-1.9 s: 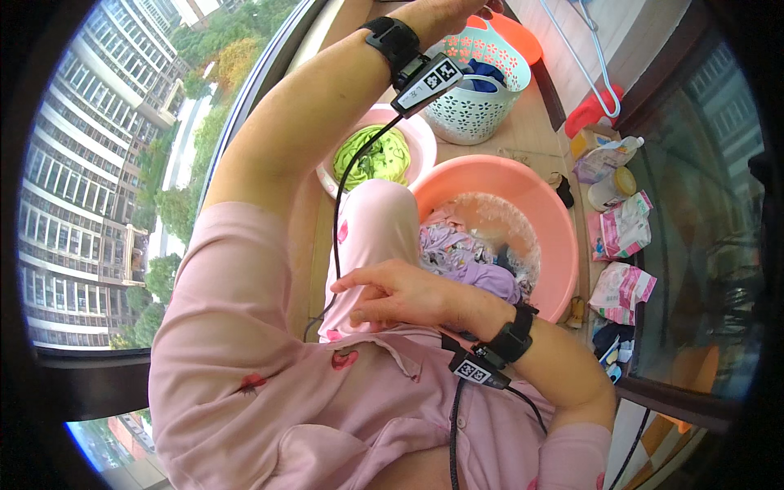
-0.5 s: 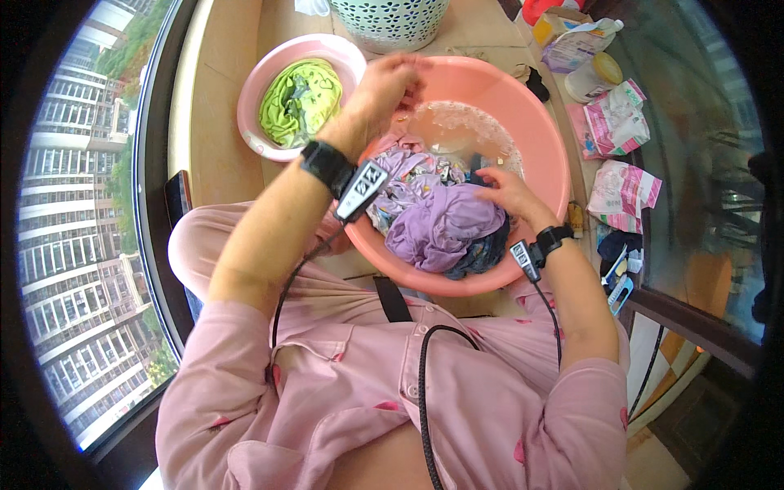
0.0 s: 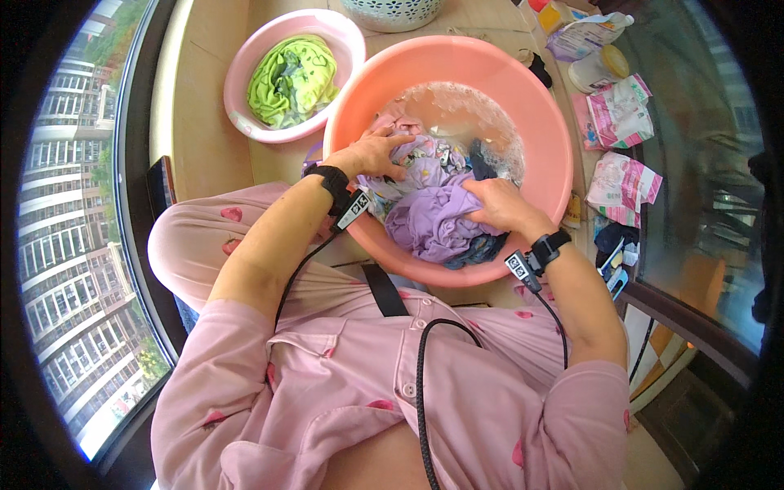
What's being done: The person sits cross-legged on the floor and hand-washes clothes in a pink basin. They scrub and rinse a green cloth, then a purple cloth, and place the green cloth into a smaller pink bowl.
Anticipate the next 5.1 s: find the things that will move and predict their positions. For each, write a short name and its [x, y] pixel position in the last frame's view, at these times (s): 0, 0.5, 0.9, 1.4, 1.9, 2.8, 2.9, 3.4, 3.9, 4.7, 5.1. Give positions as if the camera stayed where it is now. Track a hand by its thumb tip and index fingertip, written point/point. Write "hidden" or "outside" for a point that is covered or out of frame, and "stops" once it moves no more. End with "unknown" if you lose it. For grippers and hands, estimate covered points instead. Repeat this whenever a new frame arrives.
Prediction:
plain purple cloth: [439, 217] [465, 216] [461, 226] [455, 234] [452, 237] [446, 242] stops
patterned lilac garment: [419, 164] [420, 157] [423, 162] [429, 154] [454, 184] [451, 202] [436, 200] [430, 198] [441, 208] [421, 205] [421, 205]
green ribbed cloth: hidden hidden hidden [419, 153] [419, 153] [419, 153] [419, 153] [419, 153] [418, 153] [424, 153] [447, 150]
left hand: [396, 179]/[413, 138] [397, 171]/[404, 151] [405, 144]/[418, 130] [443, 121]/[446, 117] [463, 180]/[470, 171] [439, 219]/[445, 209] [432, 187]/[435, 173] [407, 170]/[420, 132] [386, 155]/[388, 138] [408, 103]/[420, 89] [443, 78]/[441, 53]
right hand: [471, 216]/[469, 193] [513, 238]/[501, 217] [506, 245]/[490, 228] [501, 253]/[487, 237] [491, 254]/[478, 232] [467, 243]/[465, 213] [461, 241]/[466, 215] [451, 238]/[450, 212] [415, 233]/[409, 206] [413, 232]/[406, 200] [439, 203]/[456, 178]

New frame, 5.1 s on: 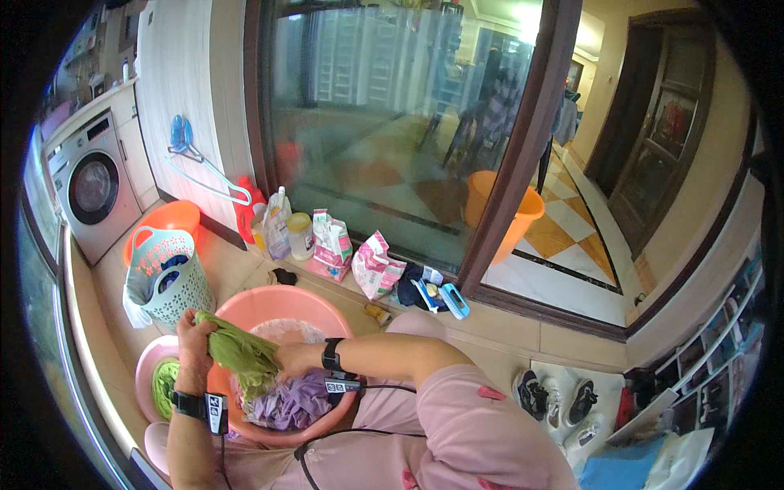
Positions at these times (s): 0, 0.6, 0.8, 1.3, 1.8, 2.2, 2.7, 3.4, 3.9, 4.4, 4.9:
green ribbed cloth: [243, 353] [245, 331] [255, 327] [259, 321] [244, 320] [242, 326] [240, 329] [237, 340] [228, 340] [229, 330] [224, 317]
left hand: [211, 325]/[203, 316] [215, 312]/[218, 313] [229, 327]/[231, 326] [267, 333]/[252, 310] [239, 308]/[239, 303] [250, 323]/[231, 294] [237, 319]/[235, 310] [228, 314]/[228, 308] [202, 304]/[200, 302] [189, 310]/[190, 310] [189, 312]/[190, 312]
right hand: [282, 385]/[282, 368] [251, 295]/[242, 298] [258, 282]/[251, 288] [252, 301]/[247, 303] [256, 287]/[253, 280] [243, 301]/[237, 301] [245, 314]/[238, 303] [249, 329]/[241, 315] [261, 349]/[254, 337] [247, 307]/[244, 310] [259, 301]/[243, 282]

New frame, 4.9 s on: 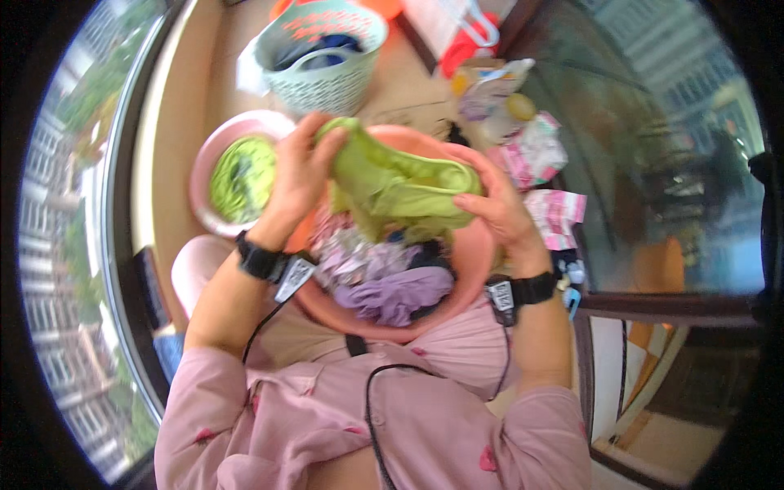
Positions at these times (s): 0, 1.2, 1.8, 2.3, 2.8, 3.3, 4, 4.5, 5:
green ribbed cloth: [394, 186] [384, 211] [387, 224] [369, 205] [388, 222] [365, 222] [384, 222] [368, 224] [390, 247]
left hand: [338, 135]/[338, 132] [358, 200]/[349, 179] [383, 198]/[374, 188] [365, 179]/[376, 182] [372, 193]/[367, 192] [357, 189]/[374, 192] [374, 200]/[366, 202] [356, 197]/[373, 204] [380, 220]/[385, 225]
right hand: [458, 199]/[449, 152] [416, 207]/[430, 184] [395, 202]/[404, 193] [367, 199]/[367, 186] [406, 193]/[413, 190] [361, 207]/[357, 200] [400, 197]/[410, 189] [362, 215]/[361, 203] [403, 214]/[406, 215]

